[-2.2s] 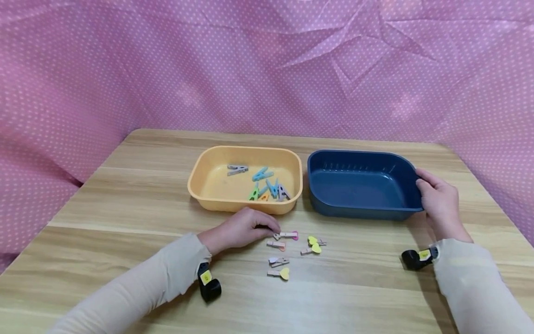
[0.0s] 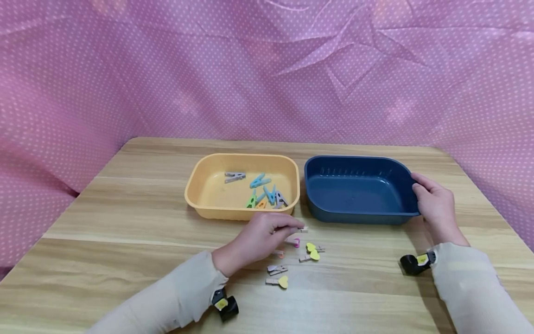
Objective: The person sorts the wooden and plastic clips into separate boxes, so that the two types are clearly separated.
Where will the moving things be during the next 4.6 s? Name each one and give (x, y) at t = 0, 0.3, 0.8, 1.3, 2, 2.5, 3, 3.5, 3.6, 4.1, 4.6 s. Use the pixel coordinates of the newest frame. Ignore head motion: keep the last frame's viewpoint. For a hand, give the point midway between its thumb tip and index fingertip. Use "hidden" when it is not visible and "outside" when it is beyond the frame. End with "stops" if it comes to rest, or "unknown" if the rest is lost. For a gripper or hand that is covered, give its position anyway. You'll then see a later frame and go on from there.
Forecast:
wooden clip with purple heart: (302, 228) (308, 222) (312, 205) (319, 198) (329, 188) (331, 206) stops
left hand: (297, 227) (302, 220) (307, 207) (315, 199) (326, 189) (329, 186) (323, 183) (317, 193) (316, 196) (309, 211) (294, 231)

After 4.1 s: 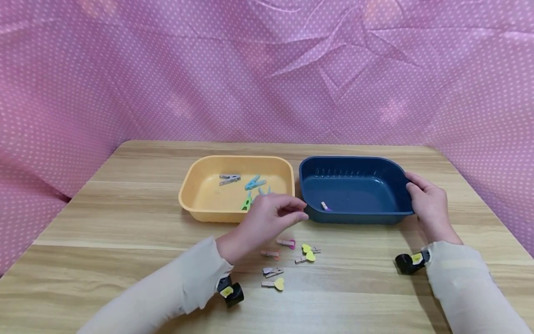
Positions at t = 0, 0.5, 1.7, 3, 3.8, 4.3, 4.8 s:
wooden clip with orange heart: (271, 254) (271, 254) (271, 254) (275, 253) (281, 250) (288, 246) (292, 236)
left hand: (304, 212) (289, 233) (271, 252) (273, 252) (278, 248) (282, 245) (286, 238)

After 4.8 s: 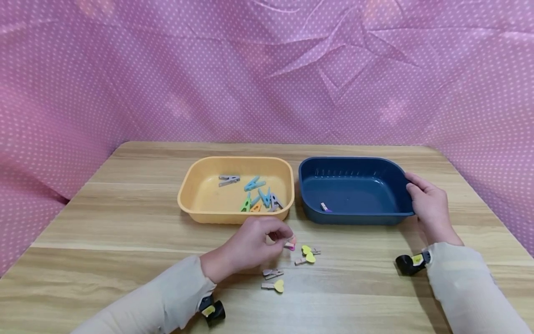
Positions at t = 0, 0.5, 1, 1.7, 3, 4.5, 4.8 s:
wooden clip with orange heart: (291, 238) (298, 225) (307, 216) (316, 201) (326, 184) (317, 206) (317, 206)
left hand: (286, 239) (292, 227) (302, 217) (311, 203) (321, 184) (309, 202) (304, 210)

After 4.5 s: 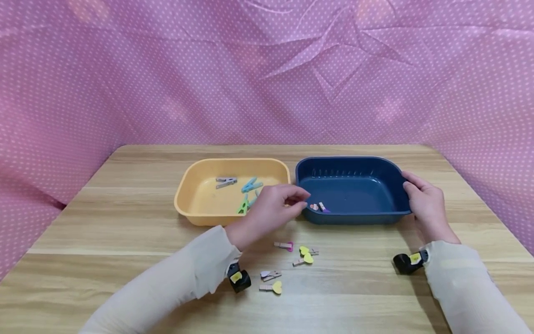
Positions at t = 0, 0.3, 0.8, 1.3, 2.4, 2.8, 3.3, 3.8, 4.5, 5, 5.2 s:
wooden clip with pink heart: (284, 246) (284, 246) (284, 246) (284, 246) (284, 243) (285, 242) (286, 240) (291, 241) (298, 228) (301, 213) (303, 206)
left hand: (304, 201) (299, 209) (291, 225) (290, 237) (286, 242) (286, 240) (286, 238) (290, 238) (298, 226) (299, 212) (302, 206)

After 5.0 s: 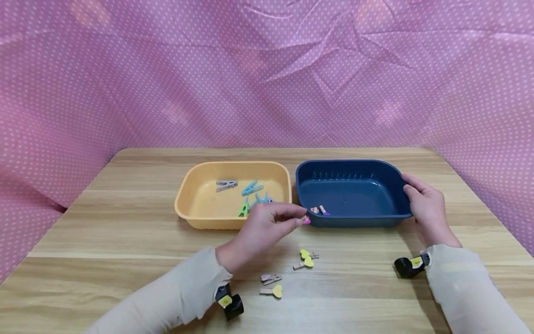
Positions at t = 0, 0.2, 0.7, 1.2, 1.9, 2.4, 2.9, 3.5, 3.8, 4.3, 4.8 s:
wooden clip with pink heart: (304, 220) (306, 213) (309, 202) (312, 197) (316, 192) (323, 187) (327, 186) (310, 208) stops
left hand: (302, 217) (304, 211) (307, 199) (309, 194) (314, 189) (319, 184) (323, 182) (324, 177) (321, 176) (314, 187) (314, 199)

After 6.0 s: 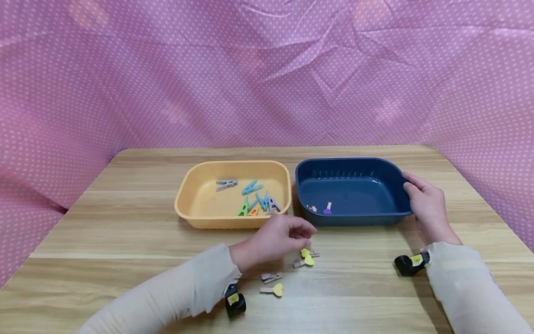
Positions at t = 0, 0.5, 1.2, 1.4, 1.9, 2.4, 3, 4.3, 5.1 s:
wooden clip with yellow heart: (309, 253) (309, 253) (309, 253) (309, 251) (310, 252) (311, 246) (313, 239) (317, 207) (318, 187)
left hand: (309, 237) (308, 246) (309, 249) (310, 251) (311, 251) (311, 245) (313, 239) (314, 207) (316, 186)

